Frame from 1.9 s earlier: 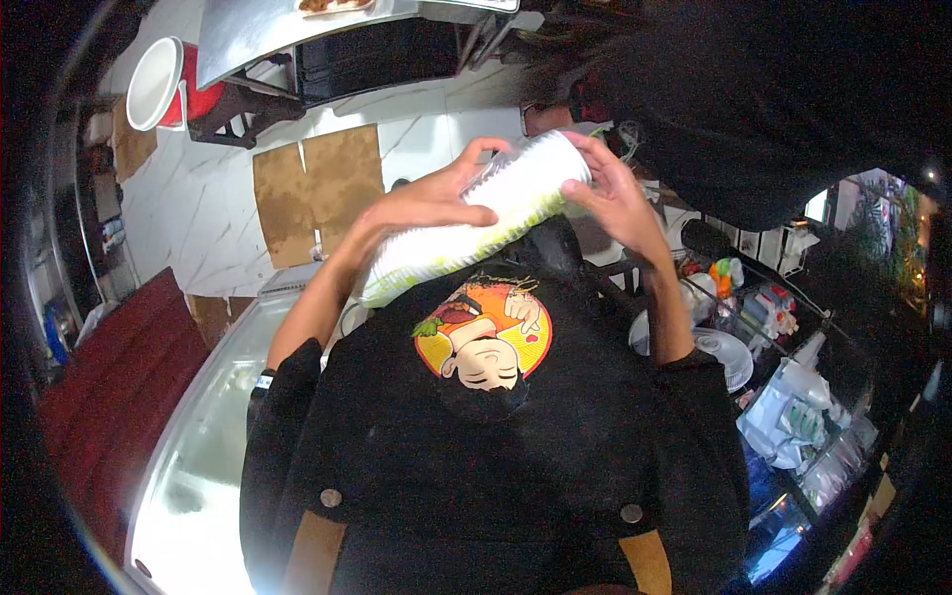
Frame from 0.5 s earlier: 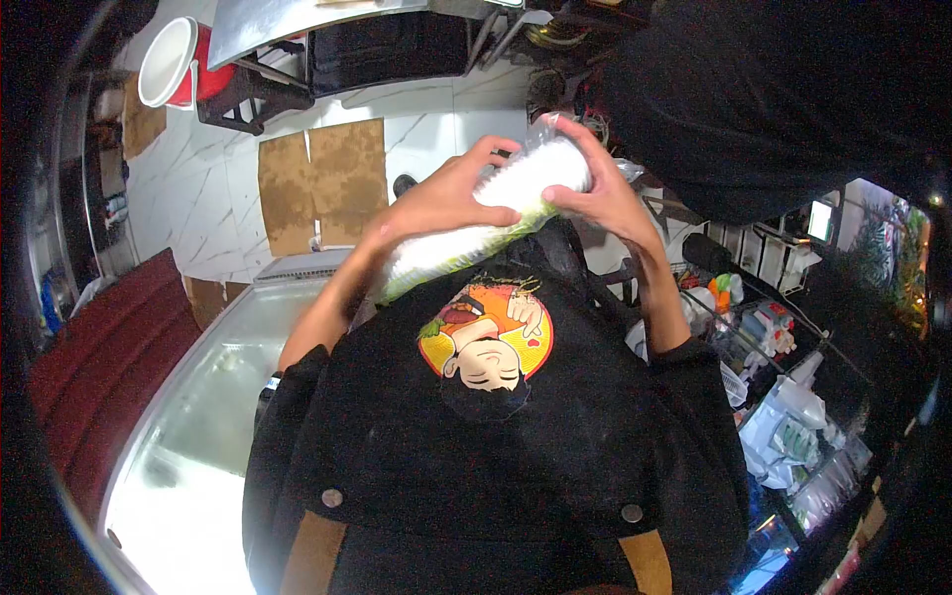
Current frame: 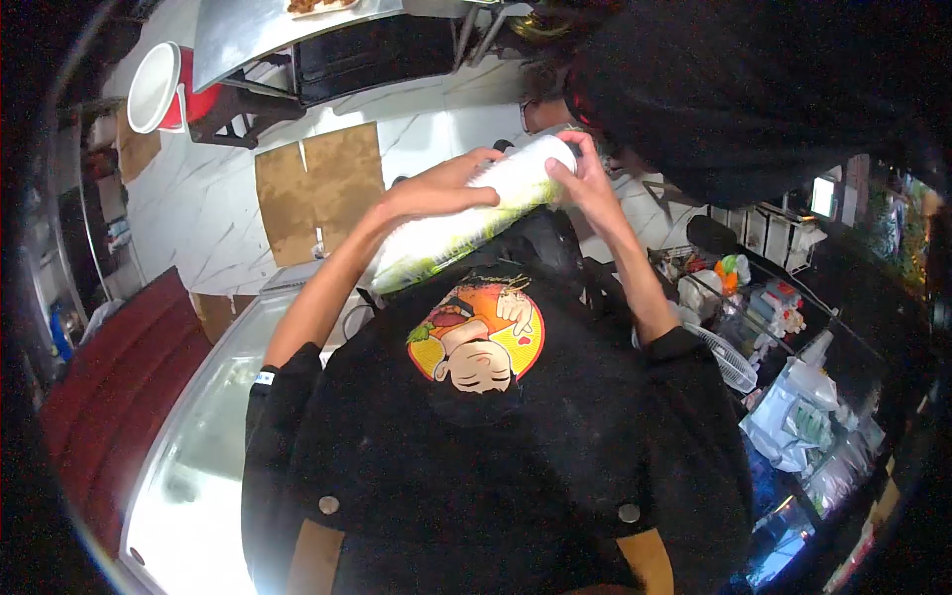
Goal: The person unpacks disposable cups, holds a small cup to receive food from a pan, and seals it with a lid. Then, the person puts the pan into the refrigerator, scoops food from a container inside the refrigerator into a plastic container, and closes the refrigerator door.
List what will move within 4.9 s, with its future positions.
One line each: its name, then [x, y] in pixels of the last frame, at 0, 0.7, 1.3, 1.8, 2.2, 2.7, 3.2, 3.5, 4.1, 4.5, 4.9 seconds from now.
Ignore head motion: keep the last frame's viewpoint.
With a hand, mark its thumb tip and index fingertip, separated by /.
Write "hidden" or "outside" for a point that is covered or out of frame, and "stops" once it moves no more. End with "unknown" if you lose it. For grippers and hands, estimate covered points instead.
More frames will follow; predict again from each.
plastic sleeve of white cups: [469, 216] [455, 216] [455, 220] [455, 222] [459, 225] [453, 234] [459, 230] [458, 234] [462, 242] [451, 252] [440, 254]
left hand: [497, 200]/[499, 164] [478, 199]/[464, 181] [484, 205]/[473, 175] [476, 204]/[469, 190] [485, 205]/[472, 192] [472, 215]/[483, 194] [476, 213]/[489, 190] [471, 220]/[483, 195] [485, 229]/[500, 201] [497, 228]/[512, 212] [491, 229]/[502, 215]
right hand: [546, 162]/[557, 141] [557, 162]/[543, 163] [546, 174]/[533, 163] [543, 182]/[531, 168] [545, 205]/[539, 173] [532, 220]/[558, 172] [565, 212]/[558, 178] [553, 225]/[563, 205] [577, 239]/[569, 208] [551, 260]/[535, 191] [558, 252]/[515, 204]

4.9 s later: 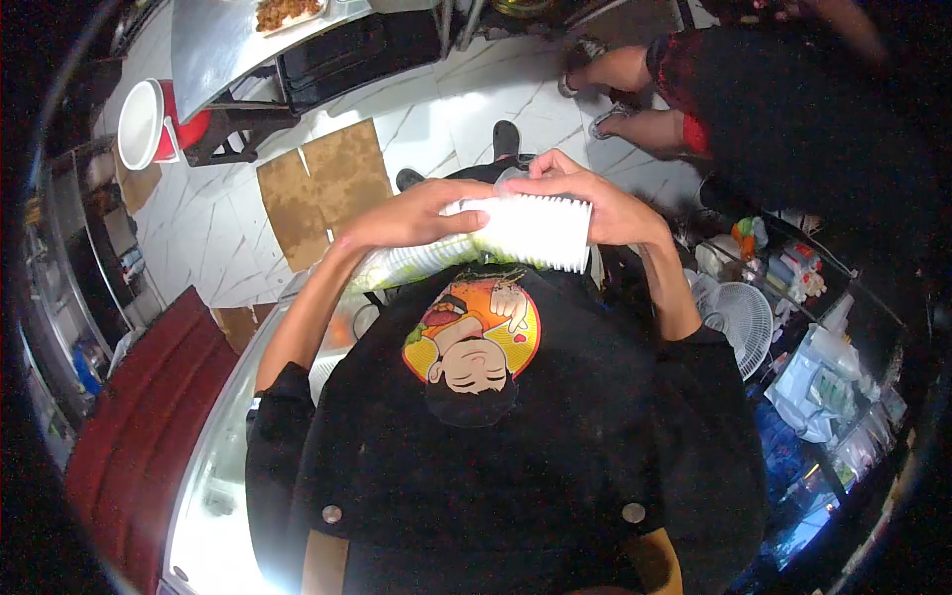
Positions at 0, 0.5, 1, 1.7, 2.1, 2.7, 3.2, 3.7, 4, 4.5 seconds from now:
plastic sleeve of white cups: [439, 250] [429, 258] [410, 259] [423, 264] [494, 196] [647, 76] [636, 58] [637, 54] [641, 49] [628, 19]
stack of white disposable cups: [535, 234] [536, 236] [536, 229] [506, 205] [584, 133] outside outside outside outside outside
left hand: [486, 220]/[499, 203] [485, 222]/[504, 189] [476, 243]/[497, 195] [479, 239]/[481, 156] [543, 167]/[526, 115] [651, 61]/[632, 63] [635, 39]/[620, 46] [634, 31]/[619, 40] [641, 33]/[623, 35] [622, 6]/[625, 4]
right hand: [560, 236]/[509, 191] [547, 238]/[497, 197] [551, 224]/[514, 185] [536, 231]/[515, 161] [638, 147]/[566, 100] outside outside outside outside [694, 45]/[718, 34]

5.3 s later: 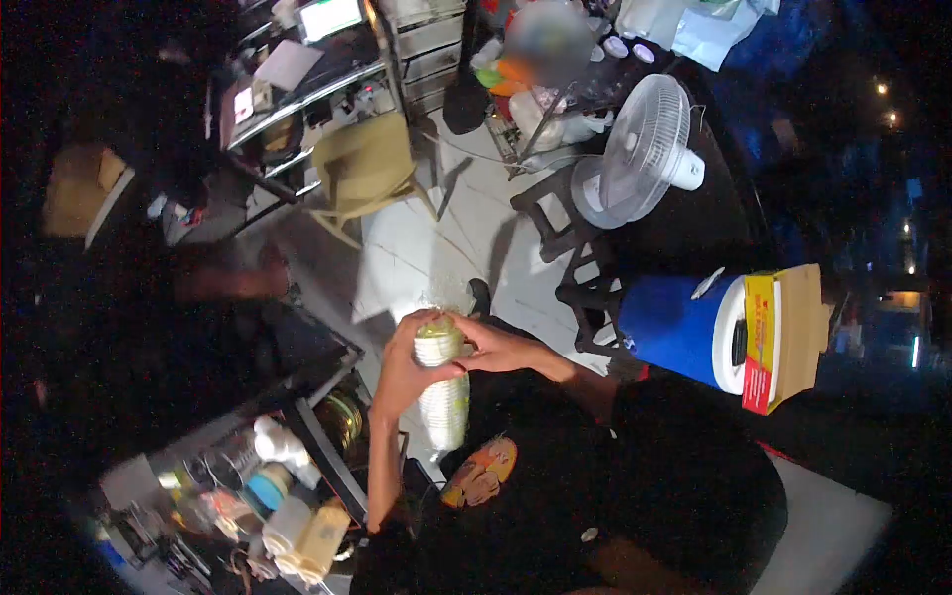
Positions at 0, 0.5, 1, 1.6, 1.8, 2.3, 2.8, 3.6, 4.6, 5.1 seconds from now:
plastic sleeve of white cups: [442, 379] [428, 90] [487, 41] hidden hidden hidden hidden hidden hidden hidden
stack of white disposable cups: [277, 442] [277, 442] [277, 442] [277, 442] [277, 442] [277, 442] [277, 442] [262, 449] [266, 468] [266, 468]
small white disposable cup: hidden hidden hidden hidden hidden hidden hidden [251, 464] outside outside
left hand: [462, 369]/[439, 323] [395, 81]/[393, 89] [505, 53]/[502, 49] [518, 119]/[517, 123] [542, 206]/[539, 208] [561, 388]/[557, 382] [514, 530]/[513, 522] [269, 458]/[249, 467] outside outside
right hand: [454, 368]/[432, 318] [603, 253]/[614, 256] [523, 253]/[535, 246] [553, 297]/[555, 297] [555, 334]/[557, 337] [481, 489]/[484, 490] [313, 511]/[295, 512] [258, 472]/[239, 468] outside [360, 594]/[355, 585]

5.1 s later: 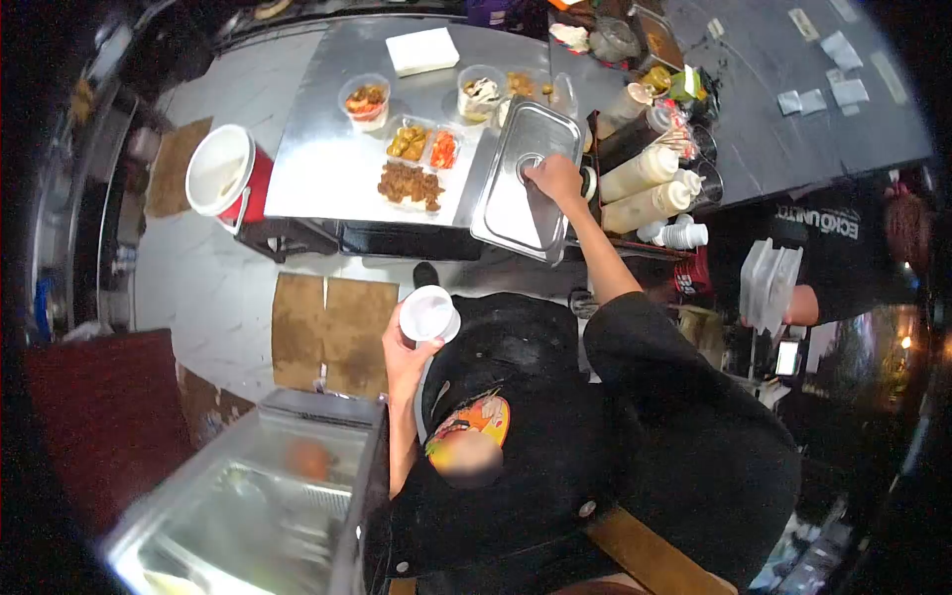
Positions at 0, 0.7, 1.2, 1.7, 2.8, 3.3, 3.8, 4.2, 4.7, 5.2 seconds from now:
small white disposable cup: [428, 315] [460, 189] [472, 217] [450, 226] [310, 168] [272, 150] [273, 119] [274, 98] [276, 77] [281, 78]
steel pan lid: [530, 176] [583, 267] [586, 196] [598, 180] stops
stack of translucent plastic food containers: [769, 286] [769, 286] [769, 286] [769, 286] [517, 385] [370, 296] [328, 132] [274, 158] [305, 106] [309, 103]
left hand: [446, 338]/[423, 299] [454, 195]/[473, 173] [467, 223]/[483, 208] [443, 222]/[448, 214] [295, 158]/[314, 155] [262, 146]/[281, 141] [289, 108]/[308, 115] [243, 154]/[260, 158] [264, 77]/[286, 74] [268, 74]/[291, 73]
right hand: [529, 170]/[543, 178] [602, 301]/[609, 281] [584, 189]/[585, 194] [611, 235]/[640, 232] [473, 395]/[504, 378] [320, 332]/[381, 313] [331, 163]/[353, 156] [288, 166]/[312, 155] [312, 101]/[343, 93] [274, 107]/[293, 75]

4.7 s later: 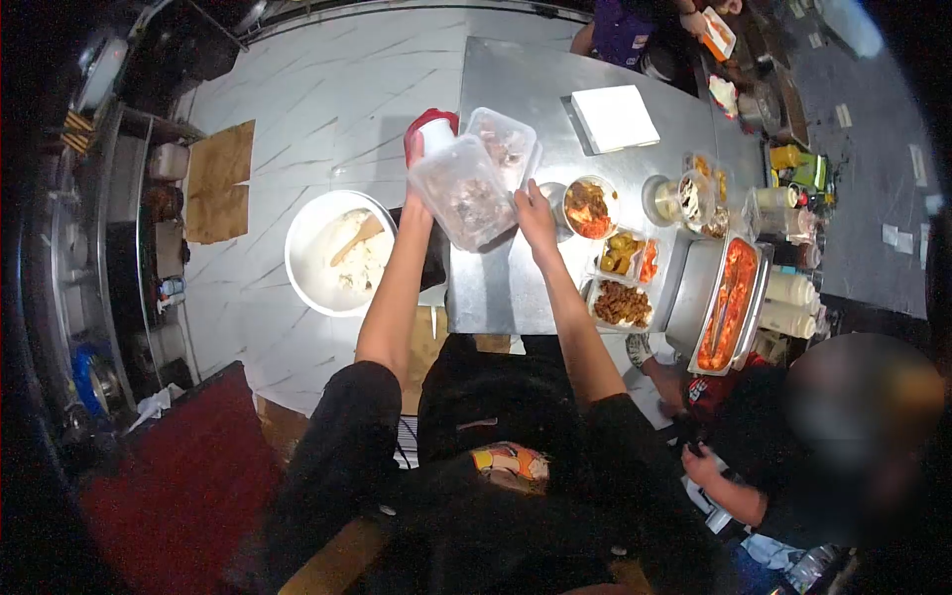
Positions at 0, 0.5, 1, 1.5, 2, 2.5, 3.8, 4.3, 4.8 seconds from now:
small white disposable cup: [436, 138] [445, 142] [438, 169] [437, 194] [467, 273] [631, 340] [698, 340] [728, 333] [760, 315]
stack of translucent plastic food containers: [476, 178] [495, 186] [492, 158] [507, 151] [514, 158] stops
metal tongs: hidden hidden hidden hidden [723, 310] [733, 308] [729, 309] [739, 334] [763, 336]
left hand: [415, 136]/[449, 135] [425, 134]/[455, 132] [425, 158]/[445, 155] [423, 191]/[437, 187] [468, 292]/[466, 258] [635, 360]/[631, 324] [697, 360]/[700, 329] [725, 354]/[730, 320] [751, 330]/[769, 301]
right hand: [511, 193]/[539, 176] [470, 210]/[496, 163] [504, 191]/[513, 157] [500, 208]/[514, 166] [722, 355]/[721, 357] [752, 349]/[758, 346] [747, 346]/[752, 333] [757, 364]/[758, 354] [790, 367]/[787, 360]

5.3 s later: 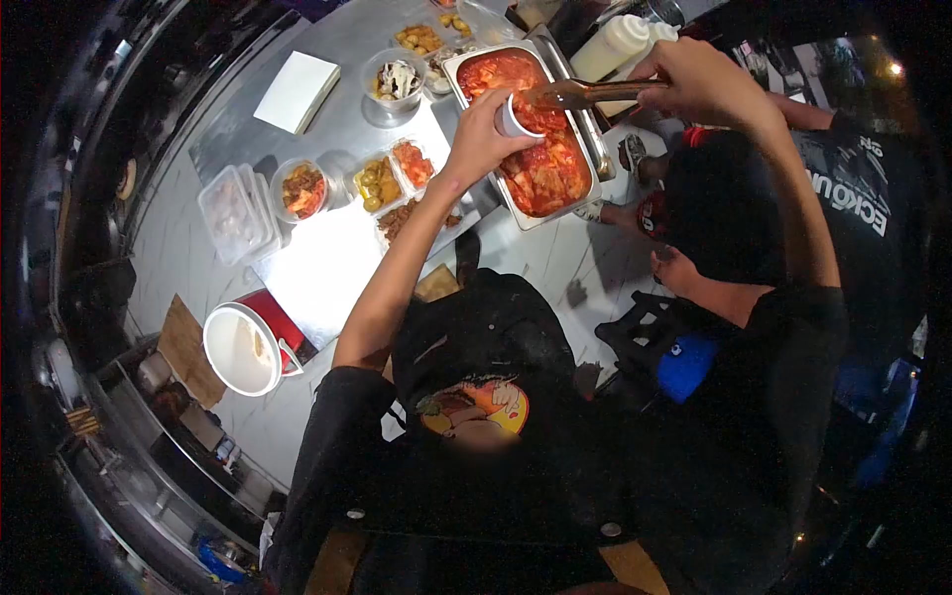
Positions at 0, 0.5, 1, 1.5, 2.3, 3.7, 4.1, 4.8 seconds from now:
small white disposable cup: [522, 116] [551, 124] [554, 128] [538, 159] [530, 118] [549, 124] stops
metal tongs: [592, 94] [614, 135] [615, 128] [562, 99] [632, 115] [632, 114] [627, 127] [621, 130]
left hand: [541, 141]/[515, 93] [564, 150]/[553, 102] [564, 157]/[554, 111] [547, 186]/[534, 138] [542, 140]/[525, 99] [564, 150]/[549, 108] stops
right hand: [646, 96]/[640, 82] [669, 137]/[666, 119] [669, 145]/[663, 128] [592, 116]/[597, 107] [676, 147]/[676, 129] [681, 126]/[676, 112] [686, 140]/[679, 129] [677, 136]/[671, 121]

